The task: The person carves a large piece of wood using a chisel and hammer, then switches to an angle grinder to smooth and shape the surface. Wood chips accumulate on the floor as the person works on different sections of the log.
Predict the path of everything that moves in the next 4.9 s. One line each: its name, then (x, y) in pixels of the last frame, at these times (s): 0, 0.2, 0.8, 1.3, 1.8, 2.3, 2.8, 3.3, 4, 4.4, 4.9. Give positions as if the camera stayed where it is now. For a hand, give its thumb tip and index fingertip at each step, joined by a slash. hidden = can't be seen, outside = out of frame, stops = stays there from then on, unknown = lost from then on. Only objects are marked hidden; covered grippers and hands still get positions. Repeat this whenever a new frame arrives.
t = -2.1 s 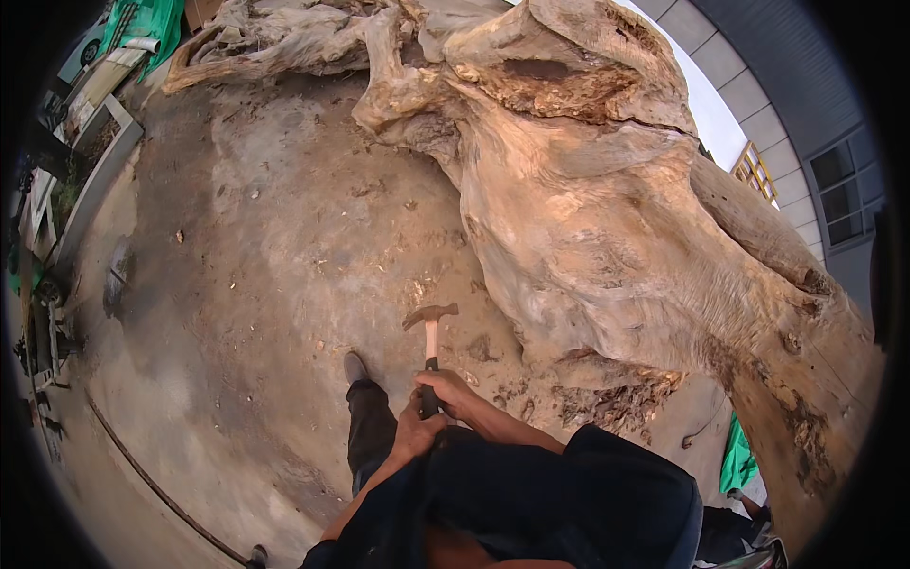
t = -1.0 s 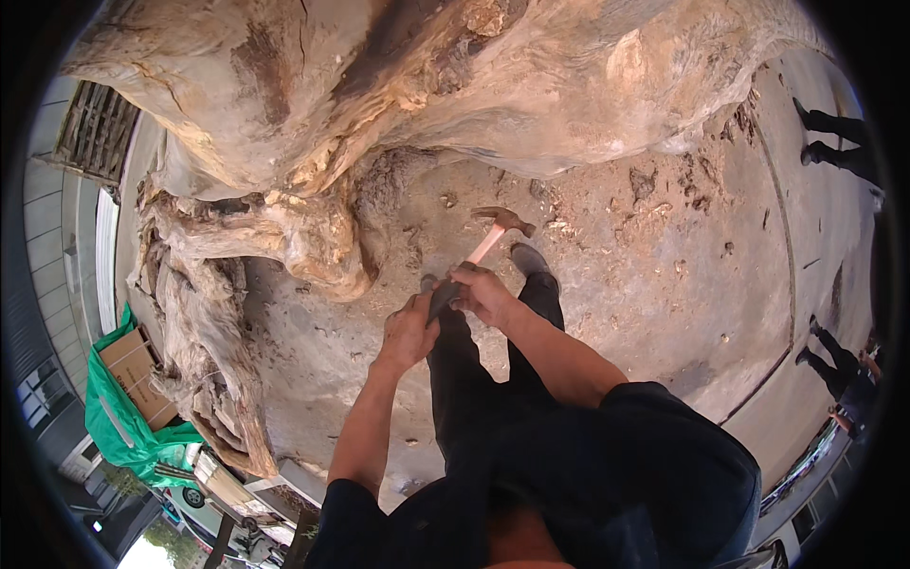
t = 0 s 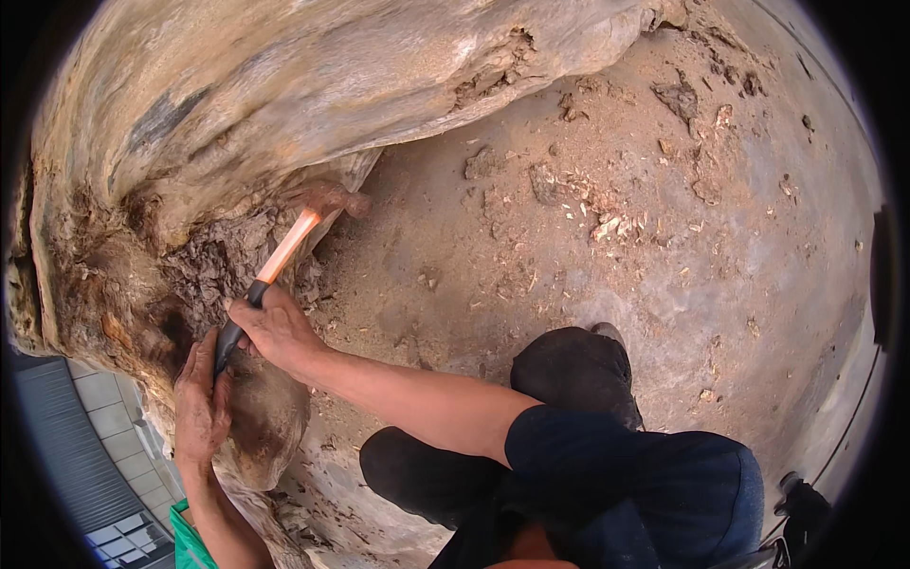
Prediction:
claw hammer with orange and black handle: (274, 265) (264, 279) (288, 274) (293, 276) (319, 283) (296, 348) (286, 296) (273, 294) (272, 287) (272, 292) (250, 279)
left hand: (221, 377)/(214, 330) (221, 389)/(209, 344) (271, 405)/(240, 360) (284, 394)/(246, 358) (320, 401)/(290, 357) (360, 444)/(324, 420) (247, 400)/(227, 362) (221, 387)/(207, 346) (215, 384)/(207, 343) (206, 369)/(201, 337) (177, 345)/(171, 318)
right hand: (230, 300)/(244, 317) (224, 314)/(237, 330) (256, 314)/(266, 336) (267, 319)/(280, 337) (300, 311)/(302, 324) (298, 386)/(306, 398) (254, 320)/(259, 345) (237, 315)/(240, 337) (233, 310)/(233, 334) (231, 303)/(233, 330) (294, 274)/(307, 235)

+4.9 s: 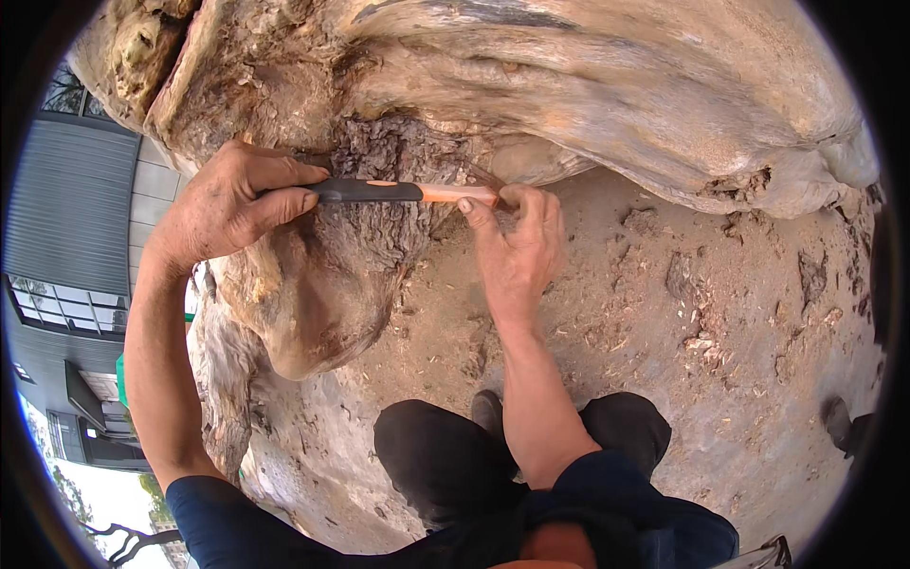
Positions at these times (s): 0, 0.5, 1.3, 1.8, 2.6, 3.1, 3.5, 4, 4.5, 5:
claw hammer with orange and black handle: (427, 192) (440, 177) (462, 212) (473, 286) (477, 244) (462, 251) (485, 296) (481, 440) (419, 554) (352, 510)
left hand: (313, 204)/(318, 174) (329, 98)/(313, 111) (314, 160)/(354, 237) (441, 413)/(413, 367) (446, 387)/(430, 358) (240, 283)/(209, 261) (251, 277)/(225, 250) (279, 288)/(246, 255) (370, 549)/(388, 530) (270, 551)/(308, 531)
right hand: (464, 213)/(498, 188) (509, 214)/(513, 177) (495, 209)/(502, 179) (505, 244)/(507, 229) (435, 262)/(454, 252) (474, 235)/(464, 237) (480, 294)/(467, 281) (467, 470)/(463, 443) outside (349, 552)/(381, 564)

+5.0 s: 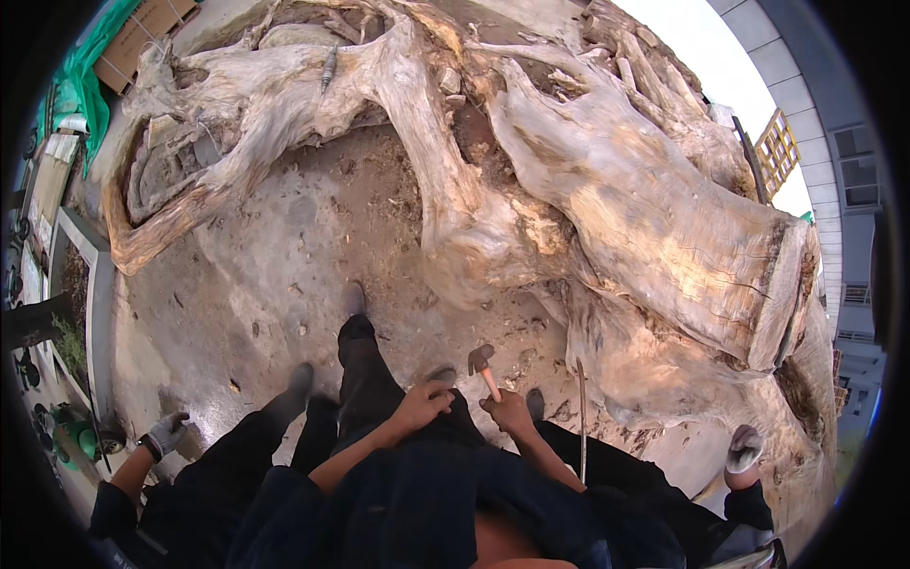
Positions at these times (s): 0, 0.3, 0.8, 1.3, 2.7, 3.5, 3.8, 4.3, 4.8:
claw hammer with orange and black handle: (493, 387) (478, 371) (428, 289) (425, 256) (308, 281) (369, 218) (382, 174) (377, 159) (392, 144)
left hand: (448, 398)/(449, 388) (345, 331)/(353, 331) (328, 253)/(338, 257) (306, 197)/(313, 201) (295, 158)/(303, 163) (285, 106)/(289, 85) (275, 97)/(274, 82) stops
right hand: (481, 400)/(490, 405) (461, 385)/(471, 393) (412, 301)/(424, 307) (408, 266)/(422, 275) (299, 279)/(305, 287) (360, 218)/(368, 221) (373, 169)/(374, 172) (383, 148)/(378, 152) (406, 137)/(396, 137)

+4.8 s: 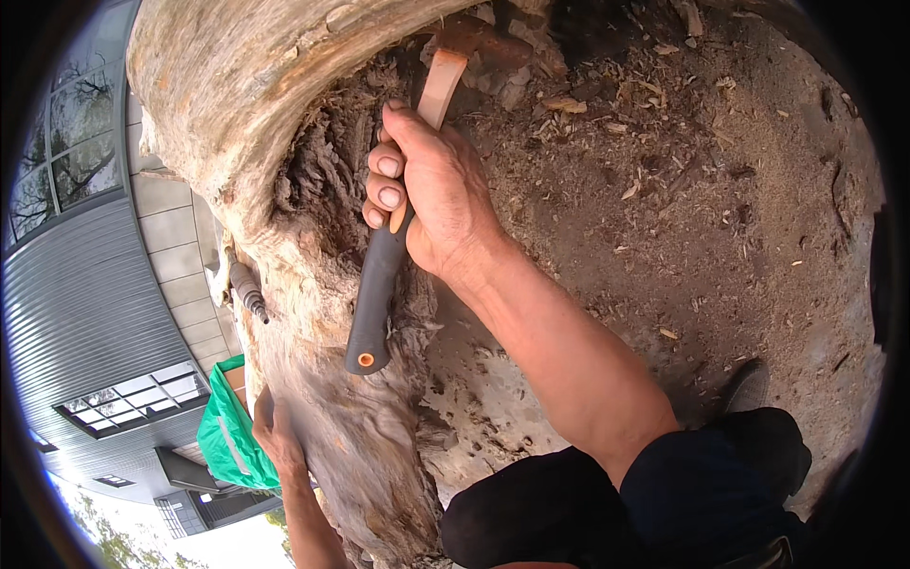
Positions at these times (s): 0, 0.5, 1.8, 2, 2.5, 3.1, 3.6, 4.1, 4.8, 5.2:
claw hammer with orange and black handle: (415, 156) (402, 113) (524, 104) (529, 94) (516, 59) (631, 127) (726, 174) (713, 104) (488, 13) (514, 14)
left hand: (280, 402)/(270, 385) (282, 402)/(269, 385) (487, 113)/(427, 91) (495, 96)/(423, 78) (477, 57)/(440, 46) (583, 113)/(574, 101) outside (526, 87)/(500, 63) (501, 50)/(470, 37) (549, 66)/(528, 61)
right hand: (389, 101)/(390, 138) (343, 84)/(380, 77) (477, 84)/(467, 68) (482, 72)/(476, 19) (454, 36)/outside (610, 133)/(623, 140) (718, 192)/(724, 181) (666, 122)/(678, 113) (435, 6)/(460, 16) (463, 11)/(484, 25)

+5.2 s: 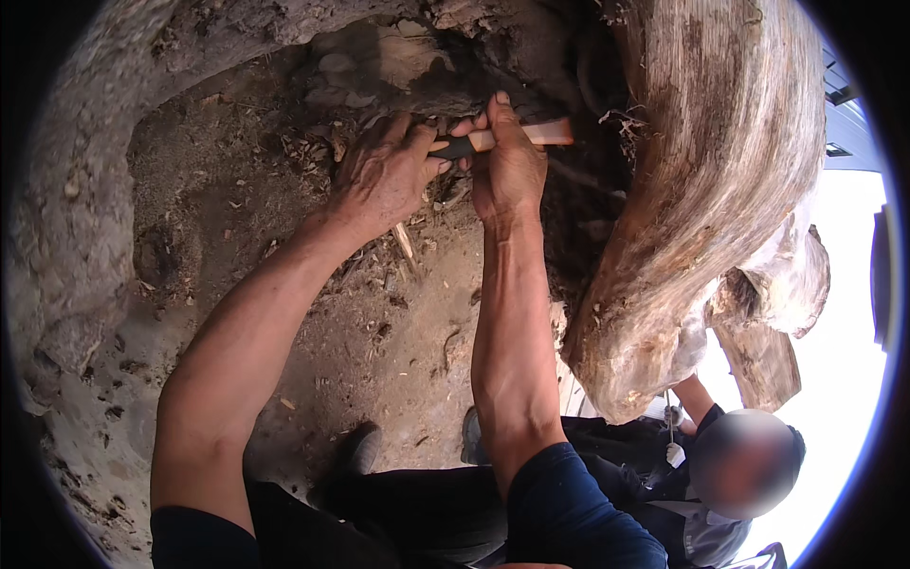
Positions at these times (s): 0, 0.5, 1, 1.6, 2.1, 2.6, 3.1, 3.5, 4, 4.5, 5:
claw hammer with orange and black handle: (498, 138) (497, 165) (435, 273) (471, 165) (461, 124) (475, 155) (450, 241) (461, 215) (454, 136) (443, 184) (447, 124)
left hand: (434, 161)/(425, 133) (442, 200)/(424, 178) (418, 322)/(398, 305) (398, 183)/(411, 153) (390, 125)/(419, 82) (429, 192)/(427, 179) (413, 313)/(410, 310) (385, 261)/(388, 224) (386, 198)/(381, 173) (367, 236)/(377, 191) (392, 176)/(392, 159)
right hand: (502, 92)/(484, 109) (504, 110)/(486, 124) (401, 263)/(396, 283) (469, 130)/(448, 139) (455, 85)/(435, 95) (452, 121)/(436, 137) (413, 228)/(403, 252) (441, 188)/(418, 215) (425, 113)/(408, 130) (422, 155)/(403, 180) (426, 100)/(411, 123)

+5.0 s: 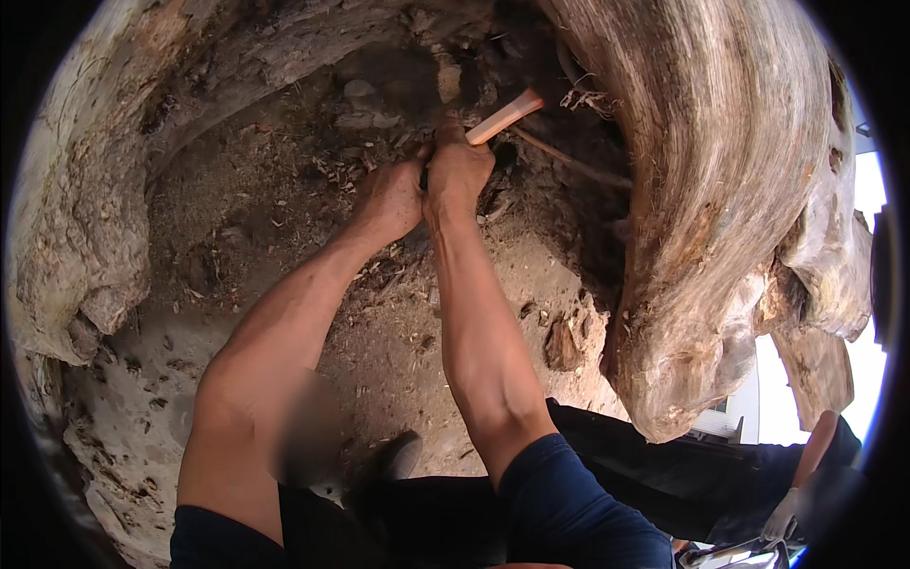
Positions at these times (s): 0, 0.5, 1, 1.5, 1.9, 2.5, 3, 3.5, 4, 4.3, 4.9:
claw hammer with orange and black handle: (472, 138) (438, 192) (433, 120) (448, 133) (417, 115) (389, 226) (435, 140) (391, 137) (368, 186) (337, 121) (329, 260)
left hand: (426, 192)/(426, 176) (362, 242)/(365, 209) (344, 151)/(350, 117) (369, 201)/(367, 168) (335, 192)/(325, 157) (365, 369)/(363, 370) (347, 243)/(334, 247) (351, 271)/(344, 275) (319, 304)/(307, 306) (287, 232)/(274, 237) (318, 366)/(316, 363)
right hand: (448, 117)/(435, 140) (407, 170)/(392, 203) (440, 72)/(406, 107) (447, 78)/(422, 114) (411, 63)/(397, 102) (343, 229)/(364, 276) (408, 116)/(390, 141) (349, 134)/(348, 162) (335, 193)/(330, 215) (305, 117)/(300, 137) (303, 278)/(299, 287)

